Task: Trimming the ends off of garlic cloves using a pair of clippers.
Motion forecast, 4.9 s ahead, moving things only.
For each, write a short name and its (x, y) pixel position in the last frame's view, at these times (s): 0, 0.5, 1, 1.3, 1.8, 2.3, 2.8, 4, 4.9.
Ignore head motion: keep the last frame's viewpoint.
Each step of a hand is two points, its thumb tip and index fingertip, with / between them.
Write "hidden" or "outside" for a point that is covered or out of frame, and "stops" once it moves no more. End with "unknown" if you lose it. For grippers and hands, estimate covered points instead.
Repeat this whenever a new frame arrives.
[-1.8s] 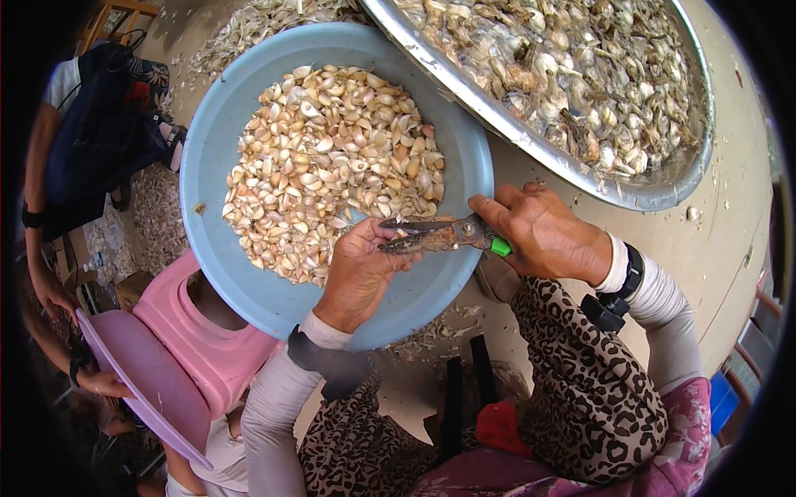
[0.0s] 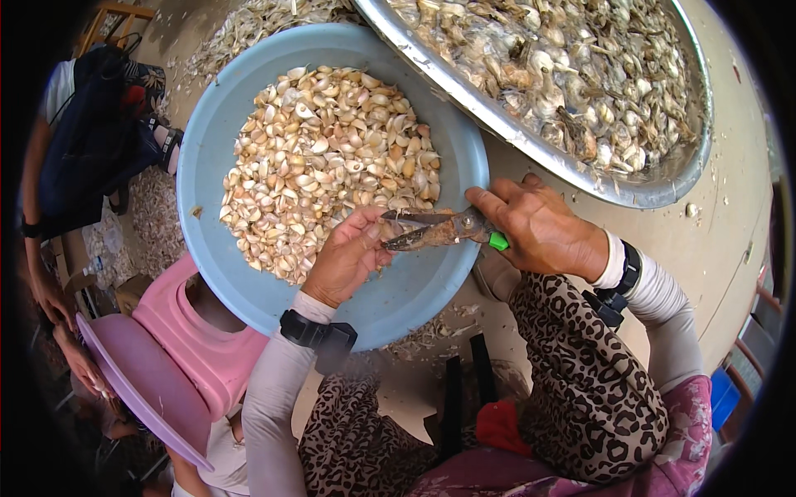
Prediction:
small bunch of garlic cloves: (387, 231) (404, 239) (409, 244) (411, 246) (415, 248) (412, 248) (407, 247) (374, 224) (394, 234)
left hand: (375, 224)/(383, 212) (394, 248)/(406, 231) (398, 250)/(409, 235) (400, 251)/(415, 233) (404, 257)/(418, 235) (404, 263)/(414, 236) (399, 252)/(409, 241) (388, 235)/(389, 213) (413, 244)/(409, 224)
right hand: (503, 239)/(479, 195) (507, 243)/(477, 198) (505, 242)/(474, 198) (504, 243)/(476, 203) (506, 247)/(478, 205) (504, 249)/(476, 207) (496, 250)/(476, 213) (507, 233)/(487, 186) (508, 243)/(483, 197)

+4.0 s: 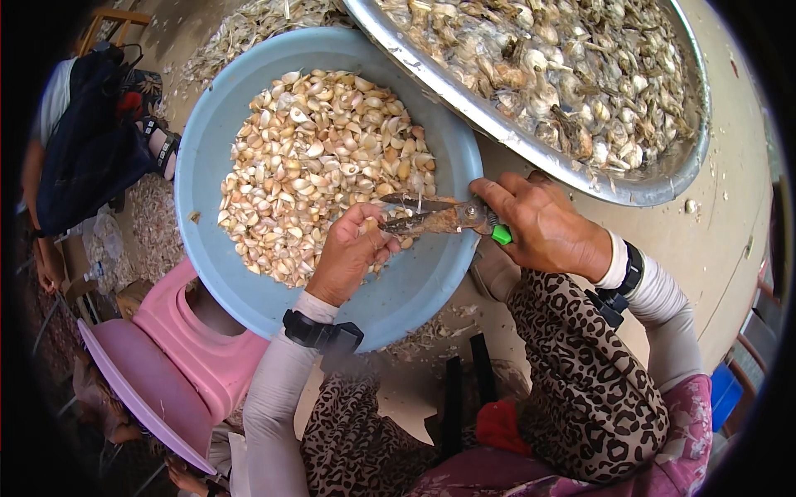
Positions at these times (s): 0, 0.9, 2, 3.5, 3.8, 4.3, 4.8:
small bunch of garlic cloves: (371, 226) (390, 236) hidden (383, 247) (389, 253) (389, 254) (313, 285)
left hand: (384, 237)/(385, 215) (408, 246)/(404, 226) (371, 215)/(370, 208) (371, 219)/(382, 204) (375, 230)/(386, 206) (376, 231)/(383, 209) (286, 272)/(302, 258)
right hand: (503, 234)/(482, 187) (505, 243)/(478, 198) (497, 236)/(474, 192) (497, 228)/(474, 182) (501, 232)/(472, 182) (503, 233)/(479, 196) (479, 239)/(463, 204)

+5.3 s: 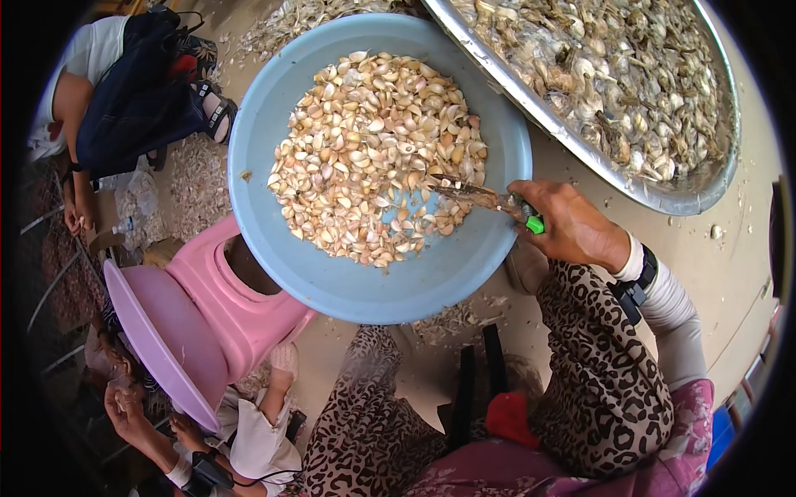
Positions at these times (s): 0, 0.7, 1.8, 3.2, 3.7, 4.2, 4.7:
green-handled metal clippers: (491, 200) (500, 215) (500, 224) (491, 238) (488, 231) (494, 221) (497, 226)
small bunch of garlic cloves: hidden hidden (404, 229) (437, 250) (426, 253) hidden hidden
left hand: (119, 389)/(111, 379) (390, 251)/(391, 246) (401, 236)/(406, 212) (438, 247)/(448, 230) (419, 251)/(426, 236) (395, 213)/(389, 217) (399, 223)/(394, 214)
right hand: (533, 224)/(517, 187) (533, 231)/(519, 196) (535, 238)/(517, 201) (533, 246)/(509, 213) (528, 256)/(508, 232) (526, 238)/(504, 195) (535, 240)/(510, 201)

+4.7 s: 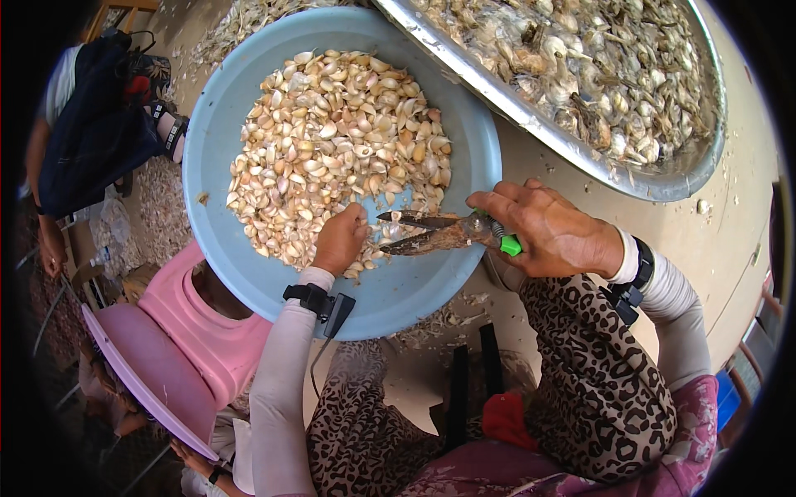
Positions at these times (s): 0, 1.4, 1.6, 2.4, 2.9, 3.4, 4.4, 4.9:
green-handled metal clippers: (465, 230) (460, 231) (458, 233) (460, 216) (458, 205) (462, 219) stops
small bunch of garlic cloves: hidden (388, 233) (388, 236) (381, 242) (377, 233) (381, 238) (392, 247) (396, 253)
left hand: (365, 229)/(360, 220) (436, 262)/(418, 218) (438, 262)/(418, 216) (418, 248)/(400, 228) (386, 240)/(388, 223) (370, 233)/(371, 223) (387, 231)/(396, 206) (396, 239)/(404, 211)
right hand: (508, 242)/(477, 202) (507, 238)/(474, 191) (507, 238)/(475, 193) (495, 234)/(476, 190) (497, 235)/(476, 192) (496, 234)/(479, 195) (508, 228)/(476, 177) (515, 230)/(484, 183)

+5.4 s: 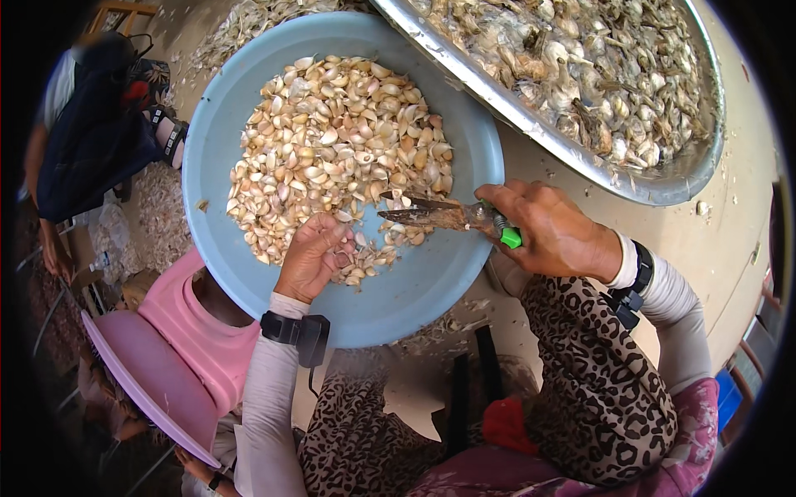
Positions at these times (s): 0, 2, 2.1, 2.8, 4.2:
green-handled metal clippers: (463, 216) (464, 245) (464, 244) (460, 241) (470, 222)
small bunch of garlic cloves: hidden (389, 251) (389, 251) (388, 241) (391, 220)
left hand: (340, 226)/(339, 227) (406, 272)/(407, 232) (407, 273)/(406, 232) (401, 258)/(405, 226) (397, 233)/(398, 215)
right hand: (504, 235)/(483, 192) (516, 248)/(490, 214) (515, 247)/(490, 213) (509, 244)/(491, 217) (512, 238)/(491, 198)

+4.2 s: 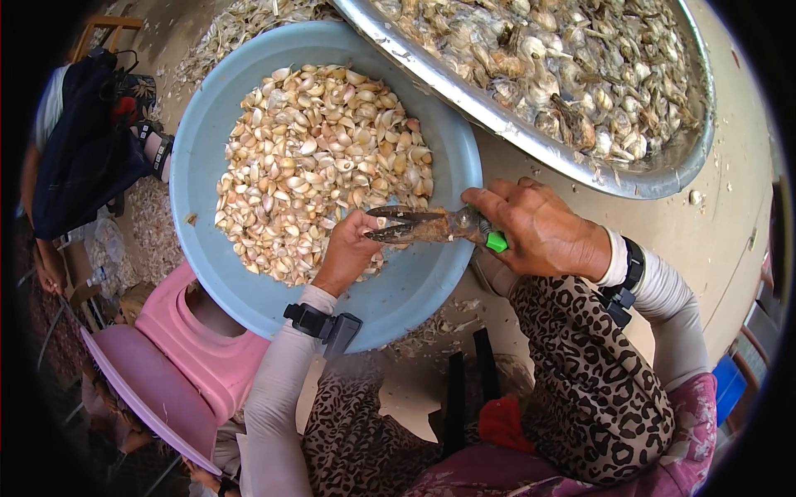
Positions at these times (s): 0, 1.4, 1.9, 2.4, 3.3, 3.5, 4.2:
small bunch of garlic cloves: (377, 225) (298, 304) (124, 449) hidden hidden hidden hidden
garlic clove: hidden hidden hidden hidden hidden (346, 245) (386, 242)
left hand: (384, 237)/(384, 219) (296, 297)/(291, 271) (113, 452)/(108, 447) (246, 337)/(245, 326) (354, 259)/(354, 245) (356, 251)/(355, 239) (381, 264)/(387, 230)

